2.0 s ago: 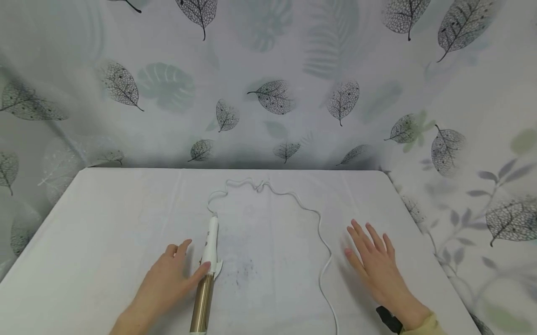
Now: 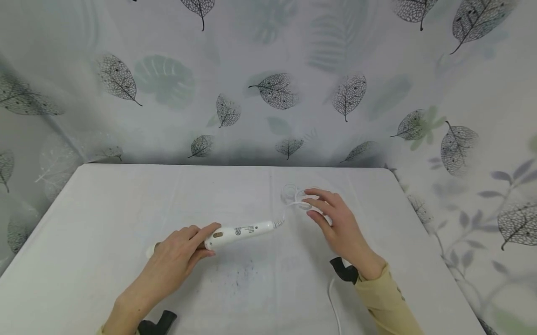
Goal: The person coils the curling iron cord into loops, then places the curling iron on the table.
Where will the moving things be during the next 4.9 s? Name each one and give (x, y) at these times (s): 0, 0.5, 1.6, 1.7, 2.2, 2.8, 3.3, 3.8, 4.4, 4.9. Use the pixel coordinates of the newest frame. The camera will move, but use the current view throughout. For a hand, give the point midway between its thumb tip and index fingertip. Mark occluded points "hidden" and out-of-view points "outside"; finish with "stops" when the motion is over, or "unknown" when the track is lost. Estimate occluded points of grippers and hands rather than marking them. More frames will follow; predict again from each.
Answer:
white and gold curling iron with cord: (213, 240) (218, 241) (219, 246) (219, 247) (221, 261) (225, 271) (224, 266) (218, 248) (210, 238) (206, 235)
left hand: (218, 242) (224, 244) (233, 246) (234, 248) (235, 263) (240, 278) (239, 270) (232, 251) (221, 241) (219, 236)
right hand: (308, 209) (294, 229) (274, 244) (276, 247) (289, 250) (287, 253) (284, 246) (278, 242) (278, 236) (280, 234)

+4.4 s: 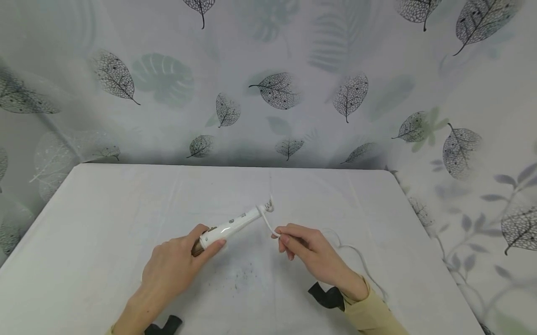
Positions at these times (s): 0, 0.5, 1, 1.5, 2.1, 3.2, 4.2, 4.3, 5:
white and gold curling iron with cord: (208, 240) (204, 237) (208, 242) (212, 248) (222, 269) (223, 271) (212, 244) (210, 242) (204, 237)
left hand: (220, 244) (218, 239) (222, 243) (227, 250) (237, 275) (237, 277) (221, 249) (220, 247) (217, 238)
right hand: (279, 239) (281, 237) (287, 240) (289, 239) (287, 247) (279, 258) (273, 247) (273, 245) (278, 233)

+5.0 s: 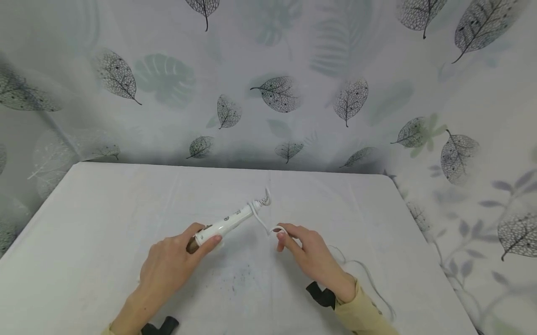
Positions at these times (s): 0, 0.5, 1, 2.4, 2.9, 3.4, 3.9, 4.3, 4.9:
white and gold curling iron with cord: (203, 237) (202, 236) (205, 240) (219, 272) (222, 277) (223, 272) (214, 251) (208, 243) (201, 237)
left hand: (216, 238) (215, 237) (220, 241) (235, 281) (236, 285) (239, 279) (227, 257) (221, 246) (214, 237)
right hand: (277, 235) (279, 243) (280, 244) (285, 253) (280, 261) (275, 263) (272, 252) (273, 238) (278, 234)

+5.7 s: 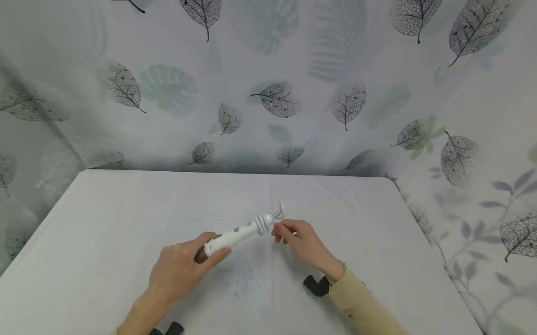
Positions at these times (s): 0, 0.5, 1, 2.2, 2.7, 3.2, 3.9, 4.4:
white and gold curling iron with cord: (211, 248) (209, 249) (200, 227) (210, 193) (211, 192) (215, 198) (219, 211) (222, 213)
left hand: (225, 249) (223, 251) (211, 230) (219, 198) (221, 197) (226, 203) (231, 219) (232, 220)
right hand: (276, 232) (262, 203) (247, 169) (262, 206) (273, 227) (273, 213) (274, 181) (274, 170)

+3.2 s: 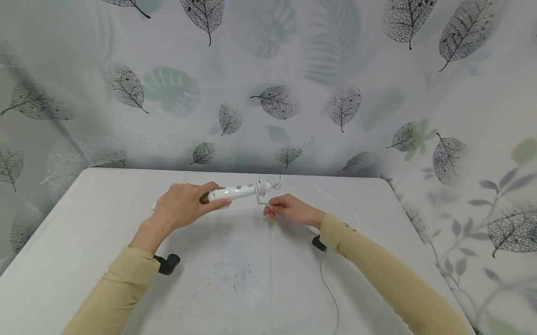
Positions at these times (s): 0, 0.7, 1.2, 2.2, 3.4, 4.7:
white and gold curling iron with cord: (215, 195) (219, 208) (222, 209) (214, 206) (212, 206) (222, 221)
left hand: (226, 200) (230, 215) (231, 216) (224, 209) (223, 210) (231, 228)
right hand: (271, 211) (272, 180) (272, 168) (267, 215) (271, 226) (271, 187)

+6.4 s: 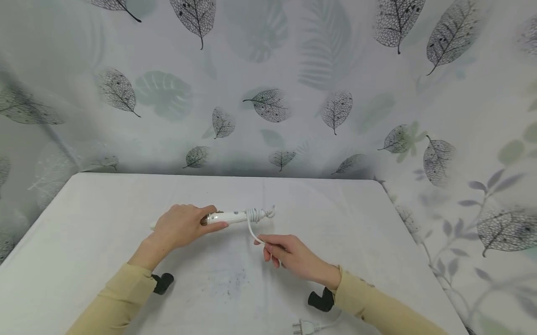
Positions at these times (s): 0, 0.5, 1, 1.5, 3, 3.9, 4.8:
left hand: (222, 223) (219, 219) (219, 222) (221, 227) (225, 235) (222, 230) (220, 226)
right hand: (262, 245) (264, 256) (268, 253) (263, 243) (258, 197) (252, 230) (265, 253)

